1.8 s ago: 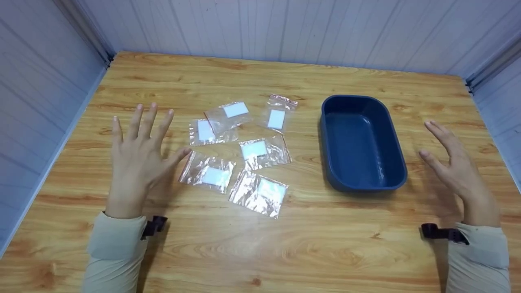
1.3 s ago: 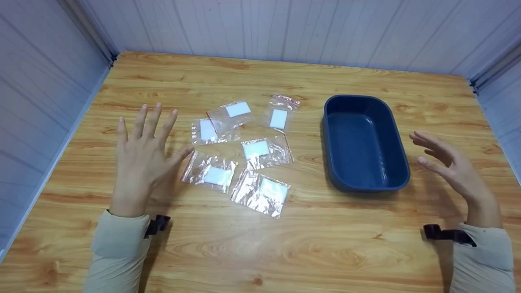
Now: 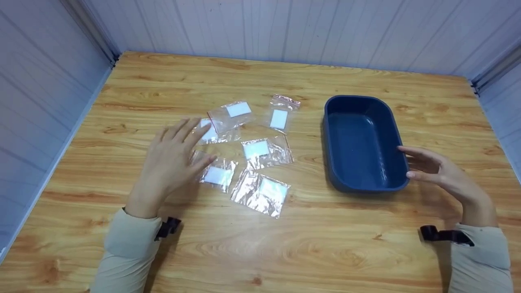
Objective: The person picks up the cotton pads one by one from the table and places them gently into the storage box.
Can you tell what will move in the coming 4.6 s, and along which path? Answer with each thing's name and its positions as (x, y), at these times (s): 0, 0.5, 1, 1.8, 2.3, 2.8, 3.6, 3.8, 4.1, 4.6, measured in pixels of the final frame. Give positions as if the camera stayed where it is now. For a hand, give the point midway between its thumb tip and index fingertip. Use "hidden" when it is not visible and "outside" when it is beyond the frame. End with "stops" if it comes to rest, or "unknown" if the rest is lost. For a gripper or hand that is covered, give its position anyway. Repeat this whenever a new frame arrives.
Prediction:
clear zip bag with cotton pad: (261, 193) (261, 193) (261, 193) (263, 194) (266, 193) (266, 193) (271, 178) (277, 174) (289, 168) (314, 157)
left hand: (210, 139) (235, 158) (251, 180) (249, 190) (254, 192) (254, 189) (265, 173) (272, 169) (283, 159) (304, 147)

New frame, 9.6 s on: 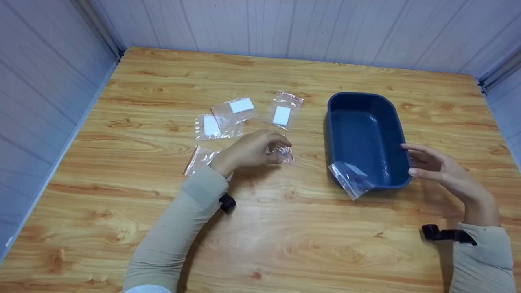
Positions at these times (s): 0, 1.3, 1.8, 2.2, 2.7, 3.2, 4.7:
clear zip bag with cotton pad: (280, 153) (277, 151) (271, 155) (268, 158) (267, 158) (268, 151) (300, 123)
left hand: (284, 153) (279, 156) (270, 147) (265, 146) (263, 150) (262, 148) (292, 124)

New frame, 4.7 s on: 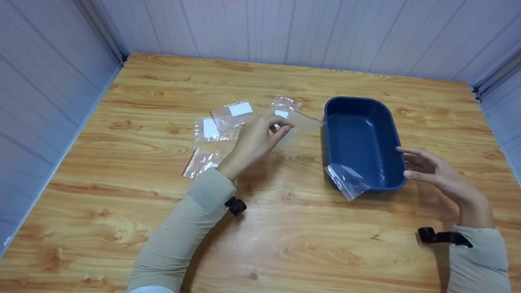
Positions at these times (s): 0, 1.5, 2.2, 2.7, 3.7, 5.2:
clear zip bag with cotton pad: (296, 125) (358, 125) (372, 141) (366, 163) stops
left hand: (289, 126) (346, 117) (362, 136) (365, 139) (337, 155) (256, 151)

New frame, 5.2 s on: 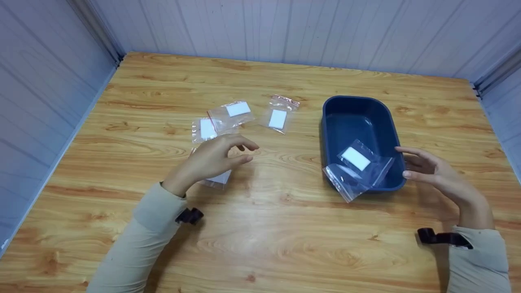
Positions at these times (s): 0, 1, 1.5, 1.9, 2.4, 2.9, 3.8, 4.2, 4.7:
left hand: (253, 152) (205, 162) (191, 167) (190, 165) (194, 167) (194, 166) (193, 168) (192, 165) (195, 159)

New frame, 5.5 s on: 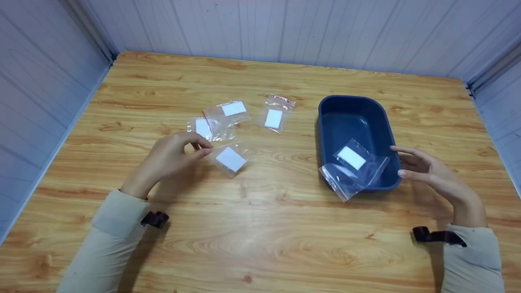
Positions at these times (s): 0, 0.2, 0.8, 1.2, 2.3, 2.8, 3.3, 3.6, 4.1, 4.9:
clear zip bag with cotton pad: (229, 157) (234, 155) (259, 142) (275, 135) (328, 128) (343, 130) (355, 133) (356, 134) (356, 139) (344, 145)
left hand: (207, 150) (213, 147) (238, 135) (255, 130) (304, 122) (320, 124) (332, 126) (336, 128) (339, 130) (323, 124)

